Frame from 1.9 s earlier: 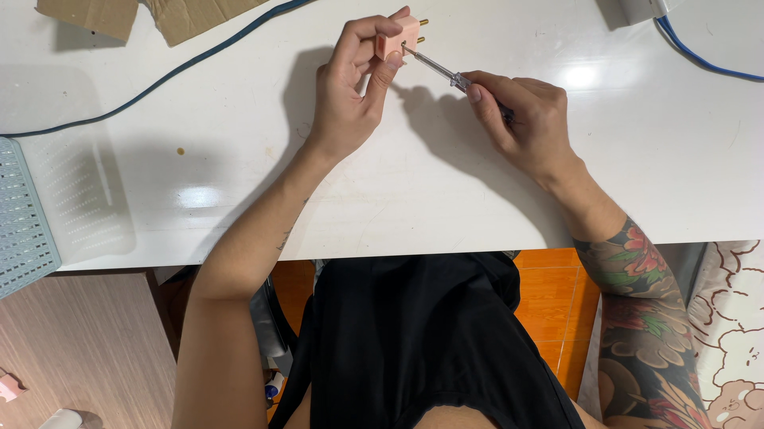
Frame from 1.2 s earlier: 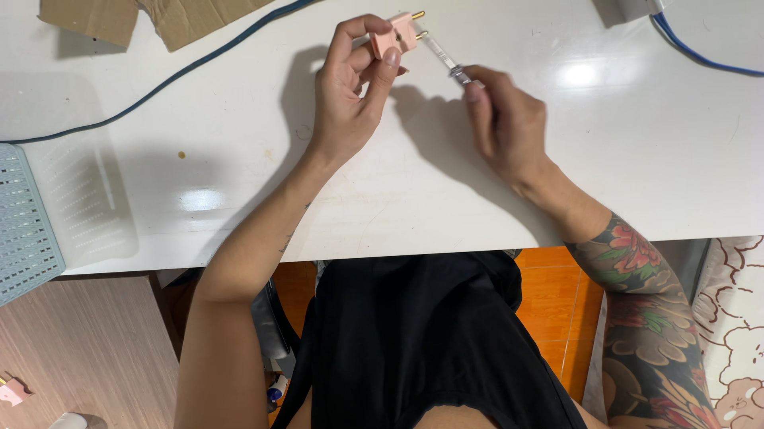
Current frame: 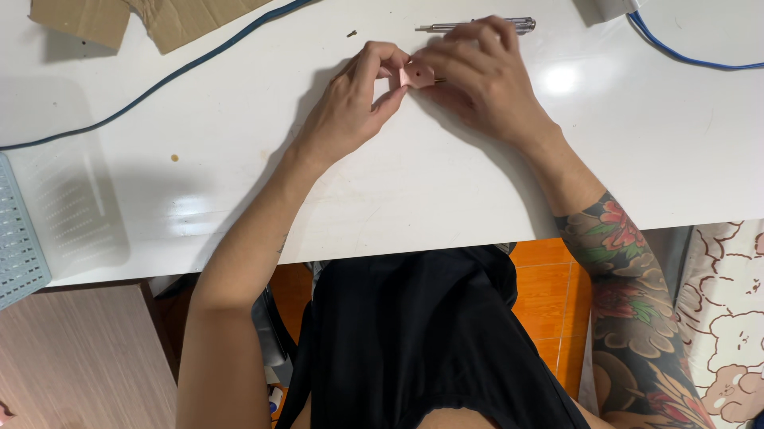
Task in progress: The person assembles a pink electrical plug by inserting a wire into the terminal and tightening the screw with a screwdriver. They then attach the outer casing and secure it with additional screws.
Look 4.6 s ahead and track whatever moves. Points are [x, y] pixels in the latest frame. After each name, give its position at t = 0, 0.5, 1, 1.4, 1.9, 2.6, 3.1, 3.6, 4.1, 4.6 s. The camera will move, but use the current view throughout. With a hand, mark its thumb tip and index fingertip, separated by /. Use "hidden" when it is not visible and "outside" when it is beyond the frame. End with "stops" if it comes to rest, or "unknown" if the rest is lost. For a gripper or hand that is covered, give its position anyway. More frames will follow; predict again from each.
pink two-pin plug: [417, 74] [411, 88] [428, 85] [446, 55] [440, 65] [440, 61] [425, 82] [364, 26] [363, 15] [361, 3]
small metal screw: [351, 33] [351, 33] [351, 33] [351, 33] [351, 33] [351, 33] [351, 33] [363, 30] [378, 26] [395, 22]
left hand: [400, 86]/[399, 67] [360, 41]/[341, 20] [376, 55]/[380, 43] [405, 82]/[408, 51] [406, 84]/[413, 48] [414, 91]/[415, 45] [416, 90]/[422, 57] [356, 40]/[353, 41] outside/[306, 10] [357, 31]/outside
right hand: [419, 76]/[418, 51] [404, 83]/[404, 85] [439, 89]/[436, 69] [462, 70]/[453, 55] [434, 70]/[437, 56] [448, 76]/[442, 54] [441, 89]/[432, 61] [431, 61]/[416, 53] [358, 26]/[354, 22] [396, 19]/[405, 26]

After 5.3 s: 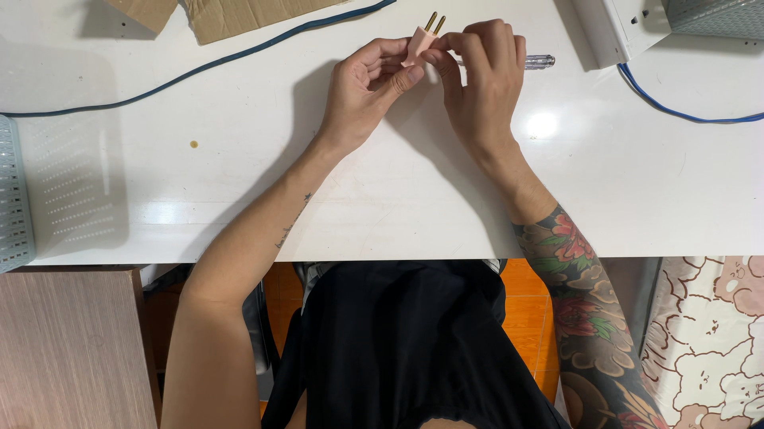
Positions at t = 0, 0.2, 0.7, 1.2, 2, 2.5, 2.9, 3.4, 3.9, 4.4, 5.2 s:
pink two-pin plug: [421, 44] [426, 45] [410, 30] [414, 36] [428, 77] [439, 104] [443, 112] [449, 121] [446, 115] [439, 92] [442, 116]
clear-handled screwdriver: [529, 62] [529, 62] [506, 51] [470, 82] [458, 104] hidden hidden hidden hidden [519, 45] [530, 70]
small metal screw: [419, 41] [417, 40] [411, 36] [416, 44] hidden hidden hidden hidden hidden hidden [445, 84]
left hand: [421, 69]/[420, 48] [418, 68]/[423, 45] [406, 50]/[409, 31] [410, 57]/[411, 41] [416, 93]/[405, 92] [423, 107]/[420, 112] [428, 122]/[427, 125] [429, 124]/[430, 128] [425, 116]/[428, 120] [425, 101]/[425, 100] [439, 125]/[435, 120]
right hand: [430, 41]/[441, 45] [440, 42]/[465, 37] [515, 63]/[519, 54] [476, 89]/[485, 81] [450, 112]/[470, 102] [456, 113]/[474, 106] [460, 113]/[465, 109] [455, 112]/[452, 112] [456, 114]/[456, 111] [523, 54]/[515, 33] [526, 81]/[526, 66]

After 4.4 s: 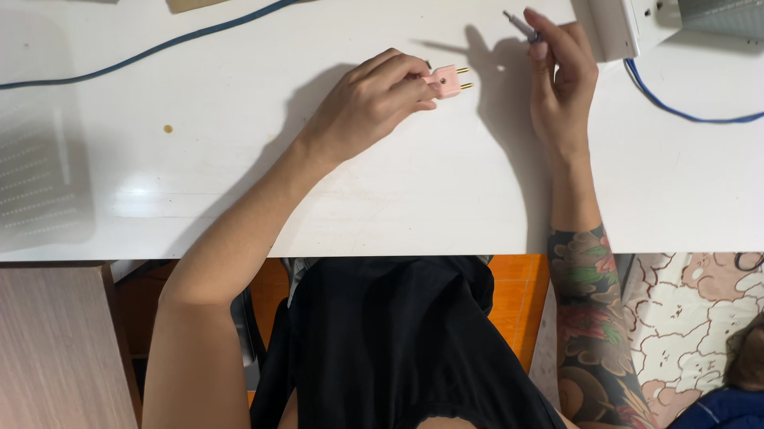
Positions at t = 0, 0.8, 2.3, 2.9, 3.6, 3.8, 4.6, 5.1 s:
pink two-pin plug: [444, 82] [444, 107] [442, 115] [443, 111] [444, 109] [443, 108] [425, 22] [445, 51]
clear-handled screwdriver: [532, 35] [542, 62] [491, 105] [497, 100] [538, 70] [567, 55] [523, 34] [523, 34]
left hand: [428, 91]/[428, 90] [440, 117]/[436, 111] [443, 125]/[441, 109] [439, 123]/[439, 108] [439, 120]/[440, 101] [439, 117]/[446, 103] [415, 38]/[416, 24] [429, 55]/[439, 57]
right hand: [536, 45]/[527, 19] [536, 74]/[537, 57] [485, 111]/[481, 113] [491, 108]/[487, 107] [533, 76]/[528, 69] [548, 40]/[548, 46] [461, 63]/[460, 58] [464, 71]/[472, 73]

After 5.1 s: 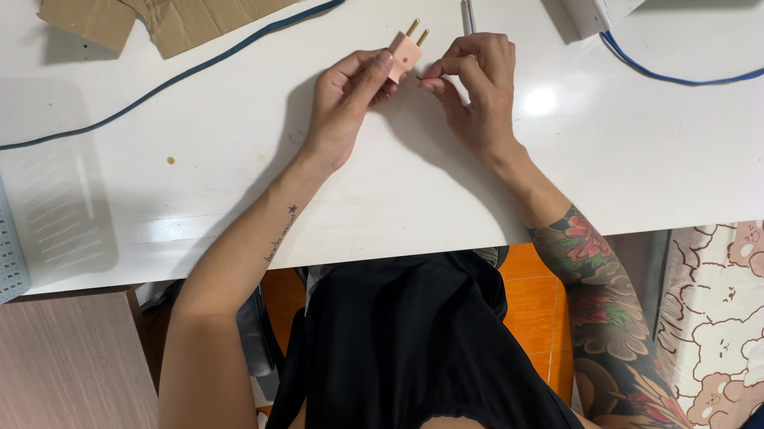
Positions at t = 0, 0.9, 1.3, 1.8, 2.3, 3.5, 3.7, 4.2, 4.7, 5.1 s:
pink two-pin plug: [402, 55] [418, 73] [397, 55] [359, 23] [379, 41] [382, 51] [383, 49] [387, 51] [378, 47] [381, 56]
clear-handled screwdriver: [469, 24] [469, 24] [465, 46] [453, 73] [445, 83] [450, 75] [447, 76] [447, 82] [439, 84] [431, 85]
small metal screw: [419, 79] [406, 65] [400, 58] [363, 31] [379, 52] [381, 59] [379, 56] [381, 59] hidden hidden
left hand: [385, 61]/[400, 61] [416, 101]/[420, 79] [388, 67]/[398, 59] [354, 42]/[356, 32] [379, 61]/[372, 40] [383, 68]/[374, 55] [382, 67]/[374, 56] [387, 68]/[379, 58] [379, 64]/[366, 52] [377, 69]/[371, 66]
right hand: [425, 71]/[434, 72] [427, 72]/[441, 71] [450, 59]/[479, 30] [449, 78]/[460, 69] [435, 85]/[444, 77] [440, 79]/[448, 75] [436, 81]/[448, 76] [442, 85]/[444, 79] [437, 96]/[452, 86] [422, 102]/[433, 83]

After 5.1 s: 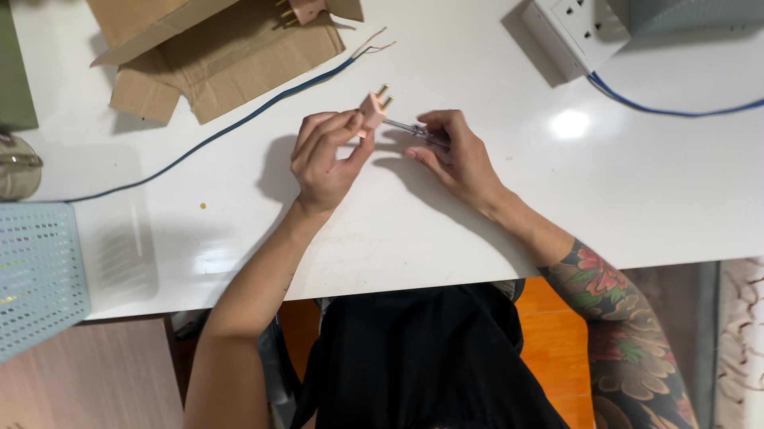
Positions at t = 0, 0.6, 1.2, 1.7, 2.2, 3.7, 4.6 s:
pink two-pin plug: [371, 112] [375, 134] [378, 137] [380, 135] [380, 134] [369, 122] [354, 84]
clear-handled screwdriver: [420, 131] [428, 133] [425, 135] [421, 135] [419, 134] [415, 140] [451, 92]
left hand: [369, 122]/[362, 121] [364, 135]/[366, 142] [367, 138]/[367, 146] [367, 138]/[368, 144] [369, 135]/[370, 143] [358, 129]/[361, 136] [349, 100]/[357, 84]
right hand: [416, 145]/[425, 128] [418, 143]/[428, 130] [420, 138]/[416, 136] [419, 137]/[410, 130] [422, 135]/[413, 130] [423, 145]/[413, 154] [455, 100]/[447, 84]

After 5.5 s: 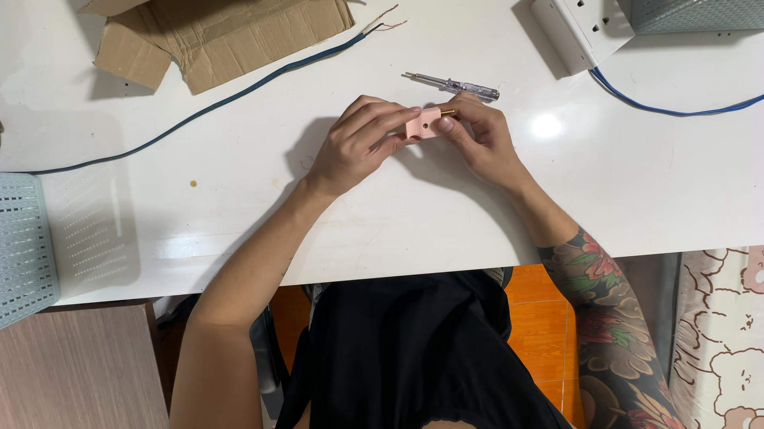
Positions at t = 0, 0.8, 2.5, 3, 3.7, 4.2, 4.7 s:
pink two-pin plug: [424, 124] [425, 114] hidden hidden [161, 2] stops
left hand: [415, 132]/[419, 113] [411, 129]/[413, 106] [441, 203]/[422, 204] [438, 199]/[419, 201] [426, 201]/[419, 199] [443, 193]/[418, 198] [431, 159]/[422, 171]

